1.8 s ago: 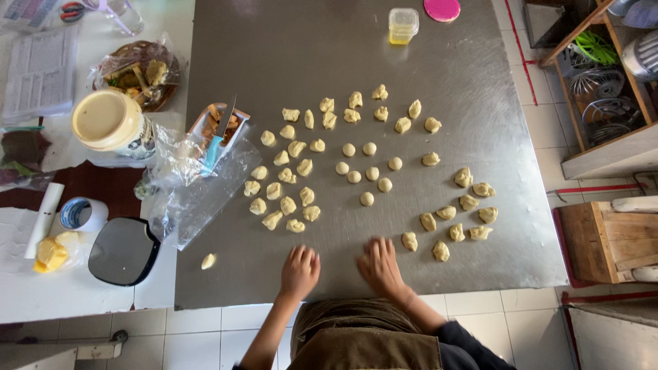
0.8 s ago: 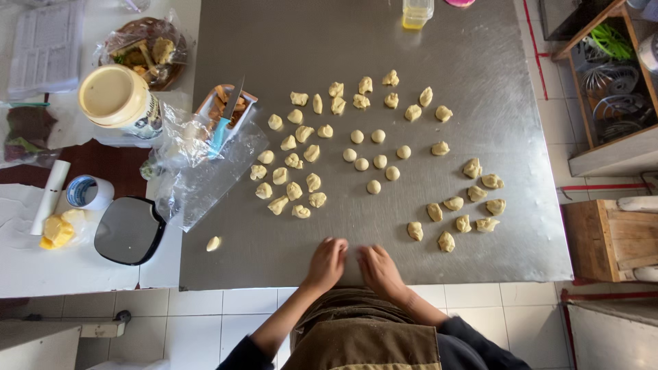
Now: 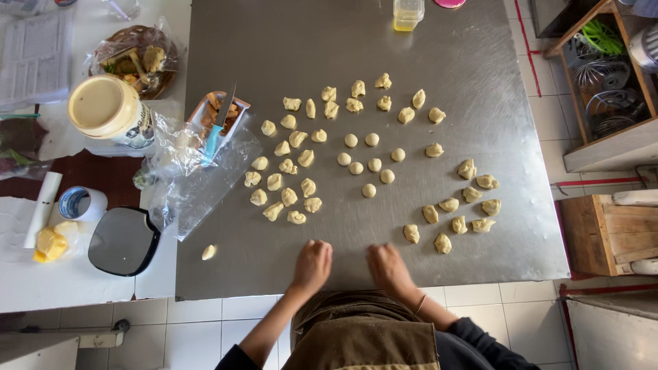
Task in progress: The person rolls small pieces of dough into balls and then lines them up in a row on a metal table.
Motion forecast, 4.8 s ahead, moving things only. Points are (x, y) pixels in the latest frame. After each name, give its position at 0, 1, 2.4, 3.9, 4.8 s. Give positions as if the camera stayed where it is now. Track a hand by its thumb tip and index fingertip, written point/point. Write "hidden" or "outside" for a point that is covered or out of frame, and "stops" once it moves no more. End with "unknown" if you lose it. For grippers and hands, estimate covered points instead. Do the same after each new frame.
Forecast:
small pale dough piece: hidden (328, 223) (323, 165) stops
small pale dough piece: hidden (389, 224) (416, 167) stops
left hand: (331, 247)/(330, 250) (337, 224)/(323, 210) (363, 243)/(364, 231) (334, 217)/(330, 219) (333, 217)/(328, 222)
right hand: (367, 257)/(367, 250) (388, 223)/(392, 215) (371, 231)/(373, 223) (381, 210)/(385, 197) (376, 210)/(379, 200)

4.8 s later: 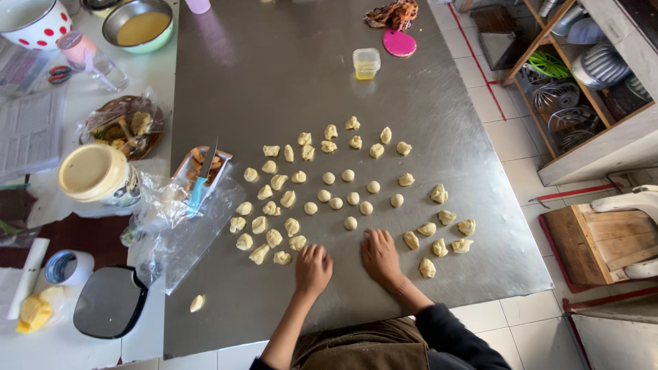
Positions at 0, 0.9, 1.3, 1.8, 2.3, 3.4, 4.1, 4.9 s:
left hand: (326, 255)/(322, 261) (327, 261)/(323, 267) (322, 260)/(318, 267) (331, 251)/(327, 258) (335, 251)/(332, 254) (322, 266)/(320, 274) (334, 266)/(325, 262) (322, 172)/(313, 157)
right hand: (365, 243)/(367, 234) (359, 247)/(360, 240) (371, 249)/(371, 242) (359, 242)/(361, 231) (347, 250)/(349, 242) (373, 259)/(372, 252) (353, 274)/(356, 259) (386, 169)/(395, 155)

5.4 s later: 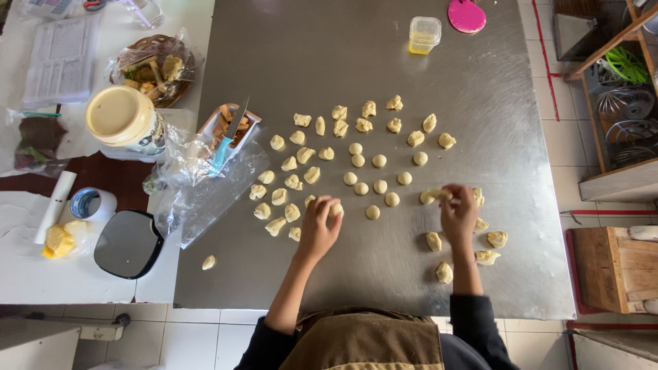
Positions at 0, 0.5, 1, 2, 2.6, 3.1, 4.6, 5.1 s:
small pale dough piece: (335, 209) hidden hidden hidden hidden (327, 266) (338, 176) (334, 171)
small pale dough piece: (442, 194) hidden hidden hidden hidden hidden hidden (389, 251)
small pale dough piece: (434, 242) (434, 242) (434, 242) (434, 242) (434, 242) (434, 242) (434, 242) (417, 255)
left hand: (340, 215)/(336, 204) (368, 231)/(361, 231) (358, 251)/(354, 256) (341, 249)/(335, 250) (337, 270)/(335, 271) (338, 274)/(309, 250) (334, 182)/(332, 167) (384, 258)/(381, 235)
right hand: (444, 194)/(446, 188) (385, 244)/(388, 239) (388, 263)/(393, 253) (389, 248)/(394, 239) (386, 249)/(392, 241) (389, 246)/(393, 240) (393, 265)/(394, 259) (411, 246)/(421, 233)

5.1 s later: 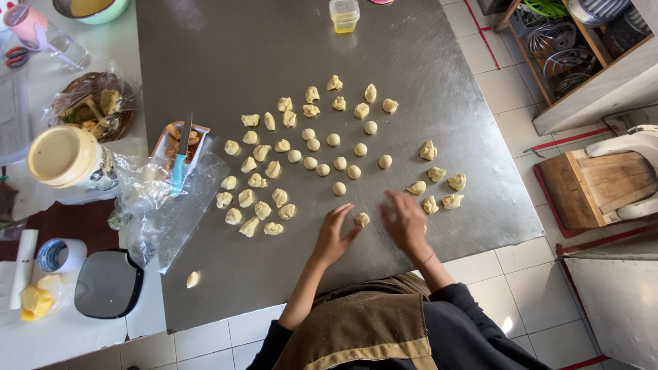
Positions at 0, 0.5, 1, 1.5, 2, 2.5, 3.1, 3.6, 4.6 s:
small pale dough piece: (362, 219) (320, 251) hidden hidden hidden hidden hidden hidden hidden
small pale dough piece: (388, 218) (377, 235) hidden hidden hidden hidden hidden hidden hidden
left hand: (359, 226)/(351, 206) (326, 252)/(324, 244) (328, 254)/(329, 251) (316, 235)/(315, 241) (326, 228)/(324, 233) (325, 220)/(324, 222) (334, 229)/(331, 234) (340, 237)/(335, 241) (334, 259)/(331, 261)
right hand: (380, 209)/(385, 194) (380, 231)/(379, 222) (376, 235)/(377, 231) (374, 216)/(377, 215) (362, 212)/(365, 207) (349, 211)/(355, 208) (348, 226)/(350, 219) (351, 234)/(354, 224) (360, 259)/(361, 244)

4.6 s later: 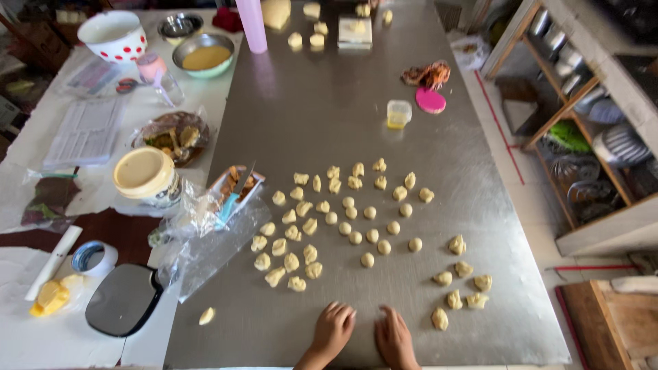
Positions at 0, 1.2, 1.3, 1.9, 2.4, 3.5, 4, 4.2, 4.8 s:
small pale dough piece: hidden hidden hidden hidden hidden (357, 280) (395, 198) (391, 193) (391, 193)
small pale dough piece: hidden hidden hidden hidden hidden (417, 280) (427, 214) stops
small pale dough piece: (456, 245) (456, 245) (456, 245) (456, 245) (456, 245) (456, 245) (466, 230) (478, 232) hidden
small pale dough piece: (442, 279) (442, 279) (442, 279) (442, 279) (442, 279) (442, 279) (442, 279) (442, 279) (346, 307)
left hand: (352, 313)/(348, 315) (351, 275)/(347, 280) (357, 297)/(354, 296) (338, 292)/(333, 301) (338, 275)/(334, 283) (363, 286)/(357, 275) (399, 202)/(399, 193) (446, 258)/(448, 241) (361, 313)/(351, 304)
right hand: (378, 321)/(382, 305) (373, 281)/(380, 264) (367, 308)/(371, 290) (390, 308)/(390, 291) (399, 281)/(399, 269) (413, 276)/(421, 261) (455, 237)/(465, 224) (470, 236)/(470, 230) (381, 295)/(385, 287)

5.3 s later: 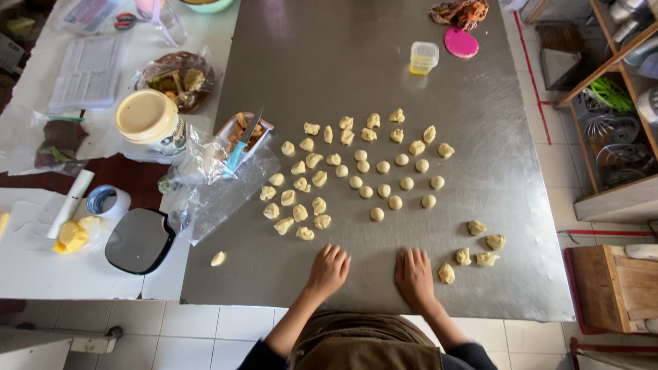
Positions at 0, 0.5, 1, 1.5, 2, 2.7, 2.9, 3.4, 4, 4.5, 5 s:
left hand: (348, 258)/(341, 262) (353, 241)/(347, 247) (361, 240)/(354, 246) (362, 239)/(355, 244) (366, 252)/(360, 257) (348, 246)/(340, 256) (365, 249)/(359, 249) (363, 263)/(356, 265) (345, 253)/(340, 261) (342, 240)/(338, 246) (349, 233)/(344, 242)
right hand: (399, 258)/(402, 252) (392, 241)/(395, 234) (389, 237)/(391, 232) (375, 241)/(379, 233) (374, 249)/(375, 242) (400, 250)/(401, 241) (371, 255)/(372, 244) (379, 265)/(380, 252) (401, 260)/(402, 251) (399, 249)/(403, 238) (389, 242)/(393, 232)

